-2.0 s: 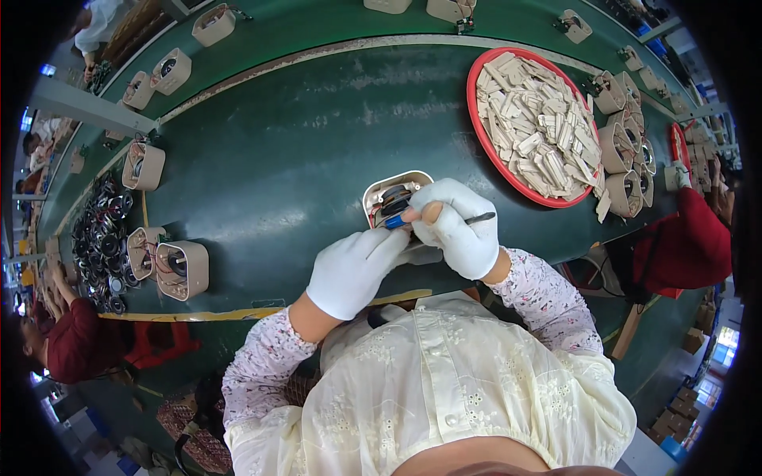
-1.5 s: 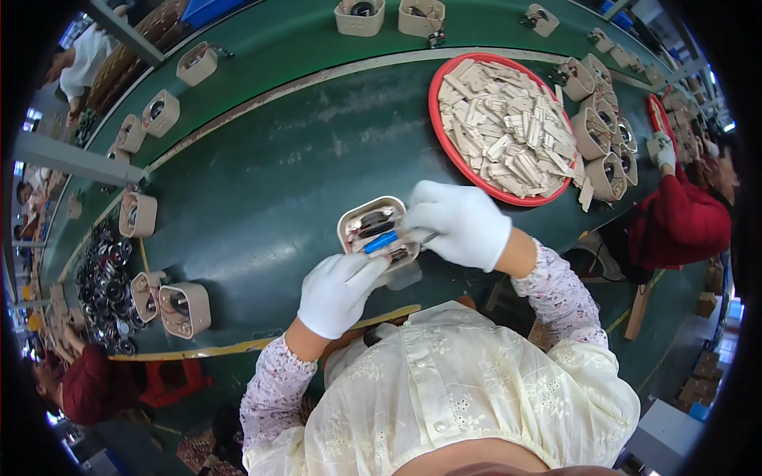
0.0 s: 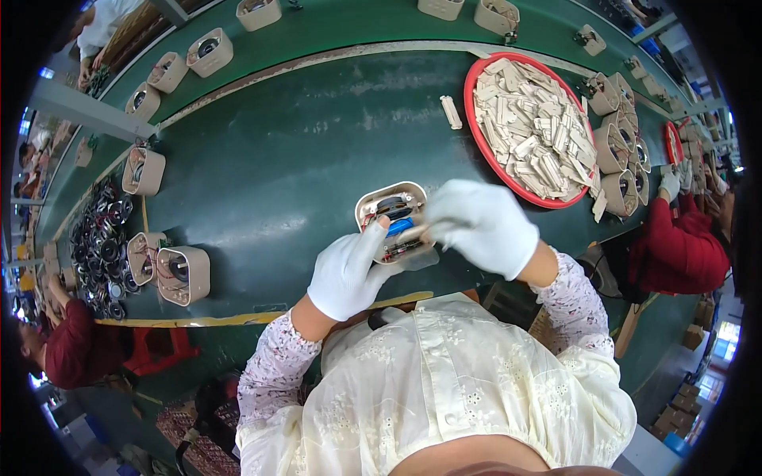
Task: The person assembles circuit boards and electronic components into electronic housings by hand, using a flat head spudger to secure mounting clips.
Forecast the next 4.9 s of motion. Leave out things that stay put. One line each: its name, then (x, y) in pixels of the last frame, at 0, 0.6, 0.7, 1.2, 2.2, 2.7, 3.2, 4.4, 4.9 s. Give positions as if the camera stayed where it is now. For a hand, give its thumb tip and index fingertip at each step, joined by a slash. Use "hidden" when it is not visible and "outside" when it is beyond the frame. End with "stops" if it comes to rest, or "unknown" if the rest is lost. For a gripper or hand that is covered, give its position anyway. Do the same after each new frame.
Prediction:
metal flat head spudger: hidden hidden hidden (431, 283) (424, 216) (441, 192) (435, 208) (445, 287) (440, 284)
clear plastic sheet: (421, 258) (421, 258) (421, 258) hidden hidden (394, 173) (390, 194) (413, 265) (418, 280)
beige housing with blue battery: (394, 221) (394, 215) (396, 213) (418, 206) outside stops
beige housing with black speaker: (441, 6) (441, 6) (441, 6) (441, 6) (515, 7) (459, 186) (429, 224) (401, 231) (396, 232)
left hand: (395, 265)/(385, 213) (391, 261)/(393, 221) (387, 263)/(397, 240) (380, 263)/(394, 248) (472, 15)/(466, 12) (383, 236)/(395, 221) (374, 249)/(387, 225) (371, 255)/(367, 247) (391, 273)/(401, 247)
right hand: (436, 230)/(434, 222) (418, 242)/(403, 232) (415, 240)/(400, 228) (420, 267)/(406, 255) (417, 206)/(418, 199) (423, 171)/(421, 159) (417, 182)/(415, 169) (436, 268)/(427, 260) (434, 266)/(431, 260)

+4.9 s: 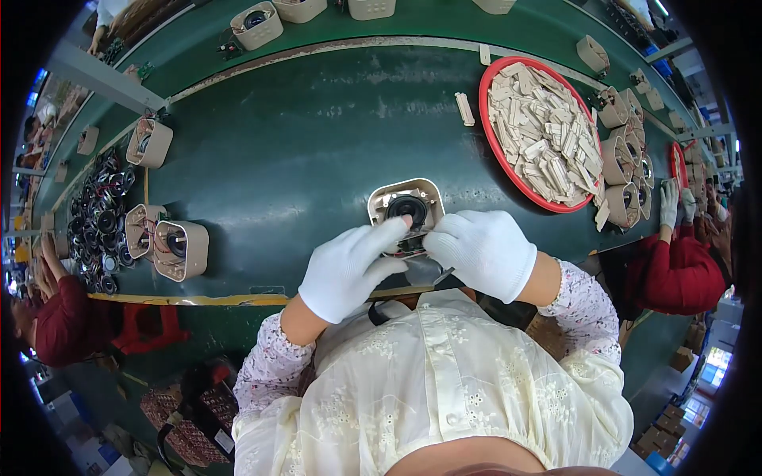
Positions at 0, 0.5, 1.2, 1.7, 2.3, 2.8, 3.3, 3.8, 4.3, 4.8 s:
metal flat head spudger: (443, 276) (436, 268) (494, 221) (471, 199) hidden hidden (446, 227) (444, 229) (424, 238) (459, 243)
clear plastic sheet: (421, 271) (421, 271) (423, 263) (423, 263) (423, 263) (423, 263) (423, 263) (423, 263) (423, 263) (424, 215)
beige housing with black speaker: (406, 217) (418, 220) (414, 216) (414, 216) (359, 208) (402, 213) (409, 211) (407, 207) (412, 201) (466, 141)
beige mounting clip: (464, 108) (464, 108) (464, 108) (464, 108) (418, 184) (446, 269) (417, 226) (418, 234) (412, 230) hidden
left hand: (395, 262)/(407, 236) (398, 258)/(412, 219) (392, 265)/(410, 244) (396, 264)/(410, 241) (377, 253)/(373, 212) (403, 256)/(402, 204) (407, 257)/(399, 190) (407, 255)/(400, 194) (398, 253)/(415, 238) (402, 202)/(412, 189)
right hand: (439, 258)/(437, 251) (435, 250)/(432, 247) (459, 206)/(433, 214) (426, 197)/(408, 198) (435, 203)/(428, 189) (470, 270)/(466, 262) (444, 223)/(435, 212) (439, 228)/(433, 222) (423, 228)/(417, 218) (440, 228)/(432, 214)

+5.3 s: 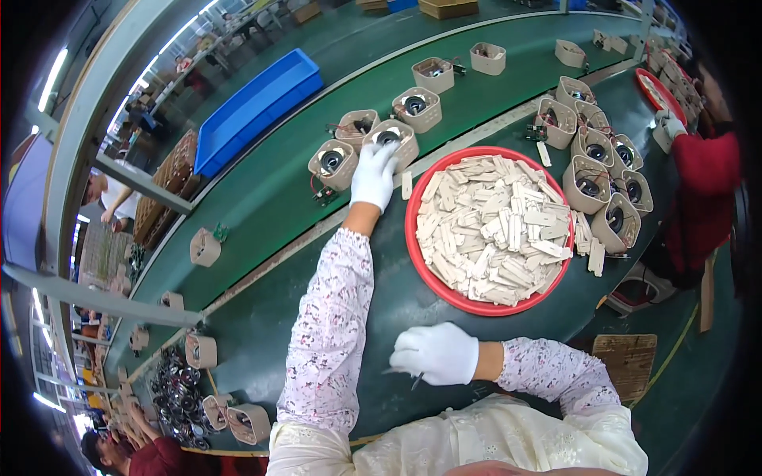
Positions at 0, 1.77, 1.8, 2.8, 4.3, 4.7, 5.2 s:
metal flat head spudger: (417, 381) (409, 351) (409, 351) (421, 410) hidden (399, 382) (401, 380)
clear plastic sheet: hidden (354, 359) (353, 359) (391, 435) (360, 434) stops
beige housing with black speaker: (391, 145) (345, 285) stops
beige housing with blue battery: (357, 127) (425, 329) (424, 329) (423, 339) (411, 357) (405, 357) (402, 359)
beige mounting clip: (406, 184) (406, 184) (406, 184) (406, 184) (406, 184) (406, 184) (394, 208)
left hand: (393, 160)/(392, 142) (391, 415)/(406, 401) (392, 416)/(404, 400) (401, 407)/(384, 401) (394, 412)/(399, 398) (396, 408)/(396, 396) (397, 406)/(388, 390)
right hand: (409, 369)/(399, 363) (389, 337)/(384, 332) (389, 337)/(384, 332) (404, 413)/(401, 400) (381, 394)/(372, 395) (370, 385)/(365, 388) (399, 188)/(405, 171)

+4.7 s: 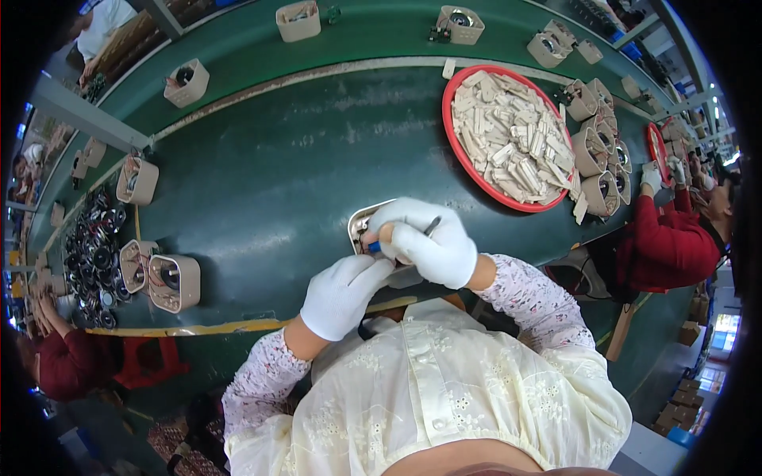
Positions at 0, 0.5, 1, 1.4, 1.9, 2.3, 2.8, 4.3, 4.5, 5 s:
metal flat head spudger: (430, 227) (419, 233) (410, 239) (404, 242) (418, 229) (430, 217) (445, 201) (422, 213) (421, 215) hidden
clear plastic sheet: (405, 277) (405, 277) (405, 277) (405, 277) (405, 277) (408, 243) (410, 210) (366, 189) (367, 186) (408, 265)
beige housing with blue battery: (381, 234) (375, 225) (365, 220) (357, 222) (381, 208) (403, 204) (402, 137) (376, 18) stops
beige housing with blue battery: (186, 82) (186, 82) (186, 82) (186, 82) (186, 82) (186, 82) (186, 82) (408, 223) (424, 217) (383, 231)
beige mounting clip: (449, 68) (427, 82) (404, 98) (383, 254) (379, 246) hidden hidden hidden hidden hidden
left hand: (380, 281)/(387, 263) (382, 279)/(385, 250) (388, 275)/(386, 218) (387, 276)/(380, 213) (375, 270)/(386, 245) (375, 273)/(380, 260) (354, 221)/(369, 200) (340, 262)/(374, 244) (370, 295)/(392, 283) (311, 242)/(329, 215)
right hand: (393, 224)/(378, 231) (432, 73)/(441, 64) (403, 97)/(416, 92) (399, 253)/(394, 245) (391, 245)/(381, 237) (399, 277)/(383, 255) (407, 201)/(399, 194) (395, 193)/(387, 177) (394, 190)/(386, 174) (432, 260)/(410, 256)

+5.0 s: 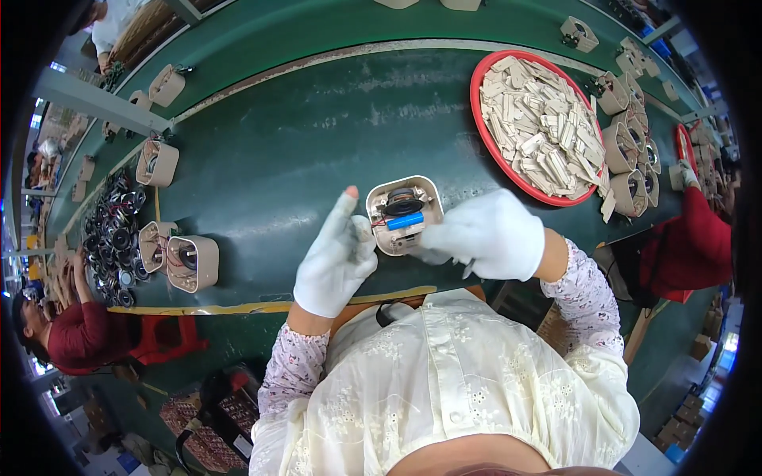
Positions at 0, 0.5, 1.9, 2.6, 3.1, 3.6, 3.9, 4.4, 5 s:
metal flat head spudger: hidden hidden (437, 276) (494, 230) (490, 235) (523, 146) (497, 176) (425, 255) hidden
clear plastic sheet: (431, 252) (431, 269) (422, 272) stops
beige housing with blue battery: (404, 215) (401, 216) (412, 227) (407, 221) (431, 219) (419, 214) (414, 219) (392, 225) (395, 222)
beige mounting clip: hidden hidden hidden hidden hidden hidden (472, 131) (399, 259) (403, 253)
left hand: (334, 222)/(354, 196) (402, 260)/(396, 244) (403, 268)/(407, 223) (401, 272)/(413, 253) (395, 269)/(405, 255) (400, 264)/(404, 237) (399, 269)/(400, 221) (396, 276)/(398, 224) (398, 275)/(393, 221)
right hand: (457, 248)/(434, 243) (426, 262)/(427, 236) (434, 255)/(432, 254) (450, 221)/(425, 224) (445, 225)/(431, 219) (532, 146)/(525, 134) (487, 158)/(475, 141) (423, 253)/(414, 245) (430, 253)/(417, 245)

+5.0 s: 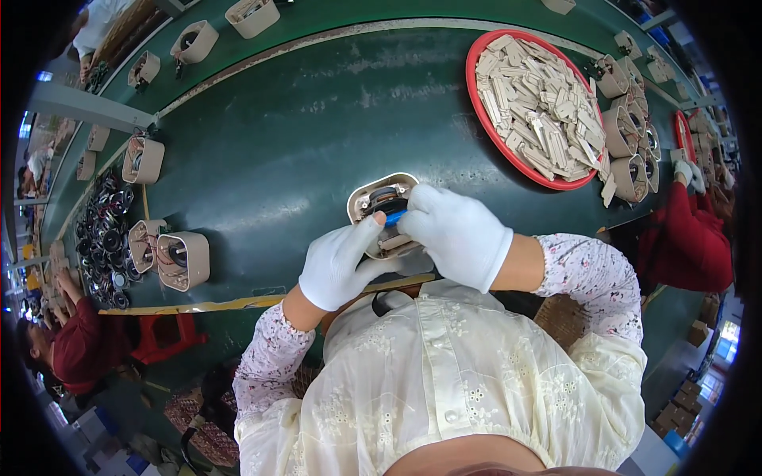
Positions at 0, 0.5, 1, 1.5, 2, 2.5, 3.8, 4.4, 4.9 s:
metal flat head spudger: hidden hidden hidden (464, 224) (495, 225) hidden hidden hidden (410, 276)
clear plastic sheet: (414, 264) (414, 264) (414, 264) (416, 218) (443, 234) (408, 152) (387, 264) (392, 277) (394, 279)
beige housing with blue battery: (386, 214) (385, 209) (391, 213) (412, 20) outside stops
beige housing with blue battery: (252, 14) (252, 14) (252, 14) (252, 14) outside (392, 213) (365, 239) (356, 243) (361, 245)
left hand: (392, 264)/(384, 209) (388, 262)/(394, 226) (378, 258)/(392, 241) (386, 69)/(390, 41) (302, 4)/(298, 3) (330, 178)/(357, 165) (335, 257)/(325, 251) (363, 273)/(371, 259) (371, 267)/(366, 212)
right hand: (425, 241)/(411, 233) (410, 235)/(402, 226) (417, 266)/(400, 247) (428, 216)/(429, 205) (457, 214)/(456, 208) (450, 152)/(439, 142) (408, 262)/(399, 254) stops

